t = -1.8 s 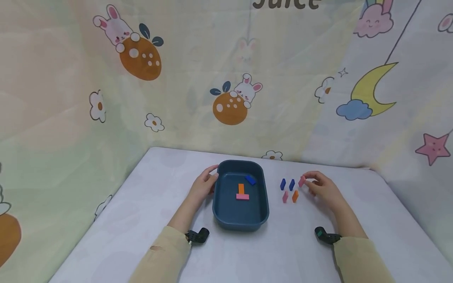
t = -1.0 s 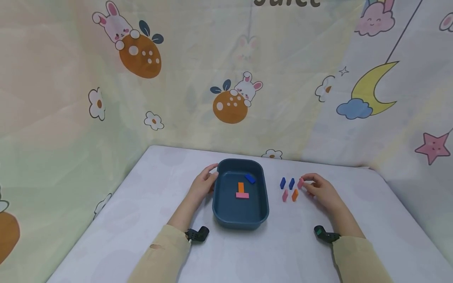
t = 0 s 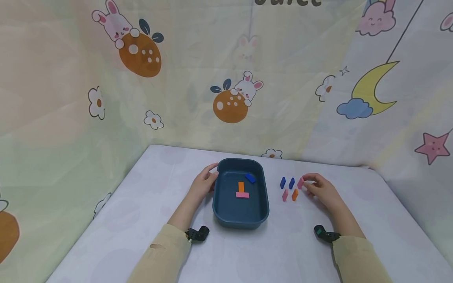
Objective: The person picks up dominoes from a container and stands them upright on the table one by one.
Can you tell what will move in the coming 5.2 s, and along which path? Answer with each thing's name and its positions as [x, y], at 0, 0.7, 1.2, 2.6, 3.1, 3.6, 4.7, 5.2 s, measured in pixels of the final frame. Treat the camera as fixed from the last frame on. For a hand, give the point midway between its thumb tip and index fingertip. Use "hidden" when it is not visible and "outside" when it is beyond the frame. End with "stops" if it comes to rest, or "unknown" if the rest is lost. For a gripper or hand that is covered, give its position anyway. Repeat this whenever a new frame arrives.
blue domino: [251, 178] [251, 178] [251, 178] hidden hidden hidden [231, 167] [248, 164]
right hand: [306, 180] [286, 166] [251, 163] [236, 178] [236, 177] [235, 180] [233, 169] [249, 164]

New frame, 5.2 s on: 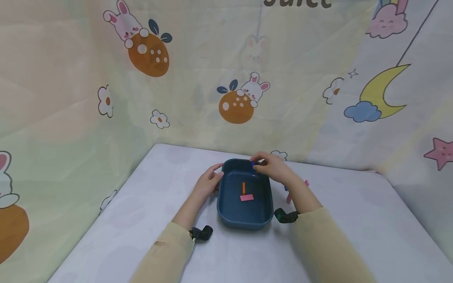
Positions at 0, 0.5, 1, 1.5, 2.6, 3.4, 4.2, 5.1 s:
blue domino: [253, 165] [279, 169] [299, 181] [314, 192] [310, 197] stops
right hand: [254, 165] [281, 168] [303, 178] [317, 189] [315, 193] [308, 183] [271, 170] [239, 182]

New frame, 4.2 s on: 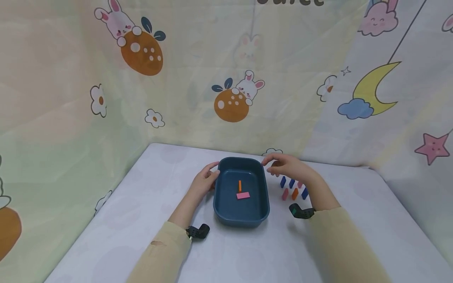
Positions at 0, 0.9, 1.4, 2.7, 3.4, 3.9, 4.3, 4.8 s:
orange domino: [240, 186] [240, 186] [240, 188] [235, 173] [270, 164] [306, 167] [312, 177] [312, 181]
right hand: [266, 168] [235, 180] [236, 184] [236, 177] [270, 167] [303, 168] [311, 178] [310, 182]

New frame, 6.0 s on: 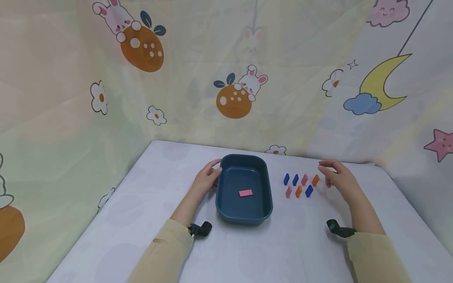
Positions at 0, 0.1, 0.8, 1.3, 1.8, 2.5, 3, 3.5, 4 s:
pink domino: [246, 193] [246, 193] [246, 193] [245, 193] [241, 192] [269, 164] [312, 173] [319, 188] [319, 190]
right hand: [321, 165] [314, 163] [247, 183] [240, 190] [243, 195] [270, 168] [315, 172] [324, 187] [324, 189]

